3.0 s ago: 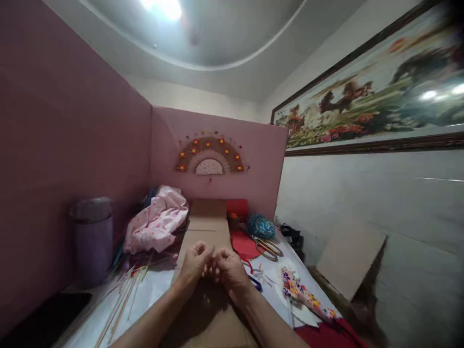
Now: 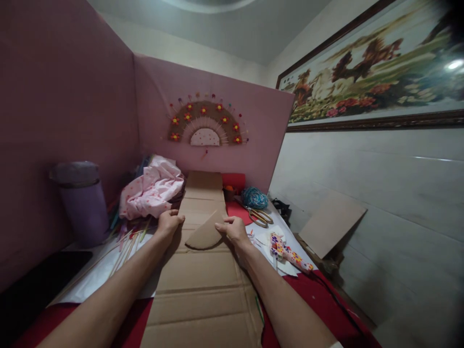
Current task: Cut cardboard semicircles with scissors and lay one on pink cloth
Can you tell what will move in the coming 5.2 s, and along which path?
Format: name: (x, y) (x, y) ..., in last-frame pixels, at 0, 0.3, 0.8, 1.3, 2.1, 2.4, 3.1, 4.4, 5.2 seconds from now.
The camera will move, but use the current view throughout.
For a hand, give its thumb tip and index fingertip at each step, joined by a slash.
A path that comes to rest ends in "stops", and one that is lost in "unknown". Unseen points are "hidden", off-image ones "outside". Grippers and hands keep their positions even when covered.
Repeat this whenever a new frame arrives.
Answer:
long cardboard sheet: (202, 257) (203, 256) (203, 253) (205, 259) (205, 266) (205, 267) (202, 253) (190, 255) (198, 251)
cardboard semicircle template: hidden (207, 234) (208, 232) (208, 230) (211, 226) (212, 221) (239, 208) (244, 205) (245, 200)
left hand: (185, 211)/(185, 211) (190, 216)/(188, 208) (192, 213)/(190, 207) (191, 218)/(191, 213) (190, 250)/(183, 240) (193, 250)/(188, 237) (183, 253)/(180, 228) (166, 250)/(166, 227) (181, 234)/(181, 215)

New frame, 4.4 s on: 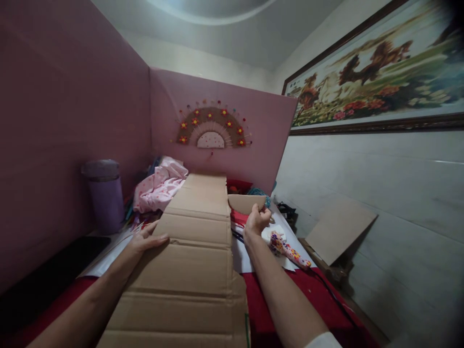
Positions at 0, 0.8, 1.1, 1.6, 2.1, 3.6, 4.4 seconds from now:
long cardboard sheet: (194, 244) (201, 241) (201, 239) (205, 239) (198, 227) (205, 233) (206, 230)
cardboard semicircle template: (246, 203) (246, 197) (234, 201) (217, 203) (201, 255) (212, 265) (218, 290)
left hand: (174, 235)/(174, 218) (187, 224)/(187, 209) (188, 231)/(186, 223) (190, 228)/(189, 213) (190, 231)/(188, 224) unknown
right hand: (258, 203)/(261, 202) (259, 196)/(262, 197) (246, 196)/(250, 199) (232, 198)/(237, 199) (212, 232)/(214, 229) (220, 247)/(220, 247) (216, 252)/(215, 257)

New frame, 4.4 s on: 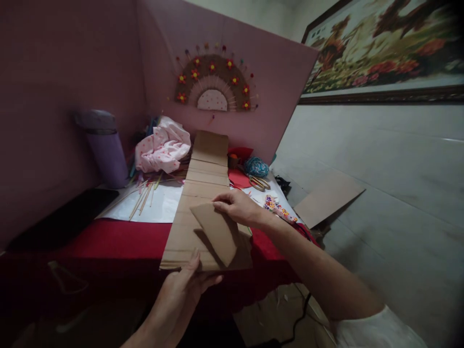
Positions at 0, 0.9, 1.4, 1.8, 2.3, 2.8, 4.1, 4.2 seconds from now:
cardboard semicircle template: (217, 230) (207, 244) (214, 242) (214, 252) (210, 249) (209, 247) stops
left hand: (201, 249)/(207, 244) (206, 249)/(199, 233) (209, 260)/(203, 244) (215, 266)/(210, 246) (212, 256)/(203, 239) stops
right hand: (216, 203)/(215, 207) (196, 227)/(192, 228) (205, 223)/(200, 224) (201, 230)/(195, 233) (200, 231)/(194, 233) (204, 234)/(198, 230) (221, 265)/(209, 239) (221, 266)/(209, 238)

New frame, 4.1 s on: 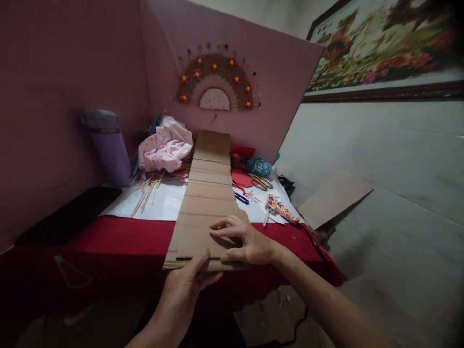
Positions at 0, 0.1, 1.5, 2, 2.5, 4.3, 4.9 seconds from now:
gold-handled scissors: (260, 182) (260, 182) (260, 182) (259, 177) (278, 178) hidden (261, 279)
left hand: (210, 253)/(202, 238) (209, 252)/(202, 239) (206, 255)/(198, 246) (208, 250)/(203, 249) (207, 249)/(200, 241) (209, 251)/(202, 238) (205, 254)/(199, 242)

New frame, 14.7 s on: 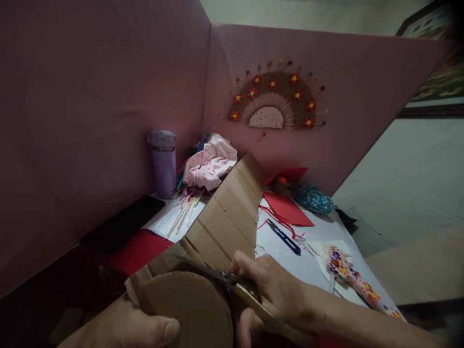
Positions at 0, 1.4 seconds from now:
long cardboard sheet: (226, 228) (238, 221)
cardboard semicircle template: (188, 307) (182, 214)
gold-handled scissors: (238, 288) (278, 218)
left hand: (183, 321)/(201, 287) (175, 214)/(181, 209)
right hand: (230, 344)/(241, 282) (262, 224)/(272, 221)

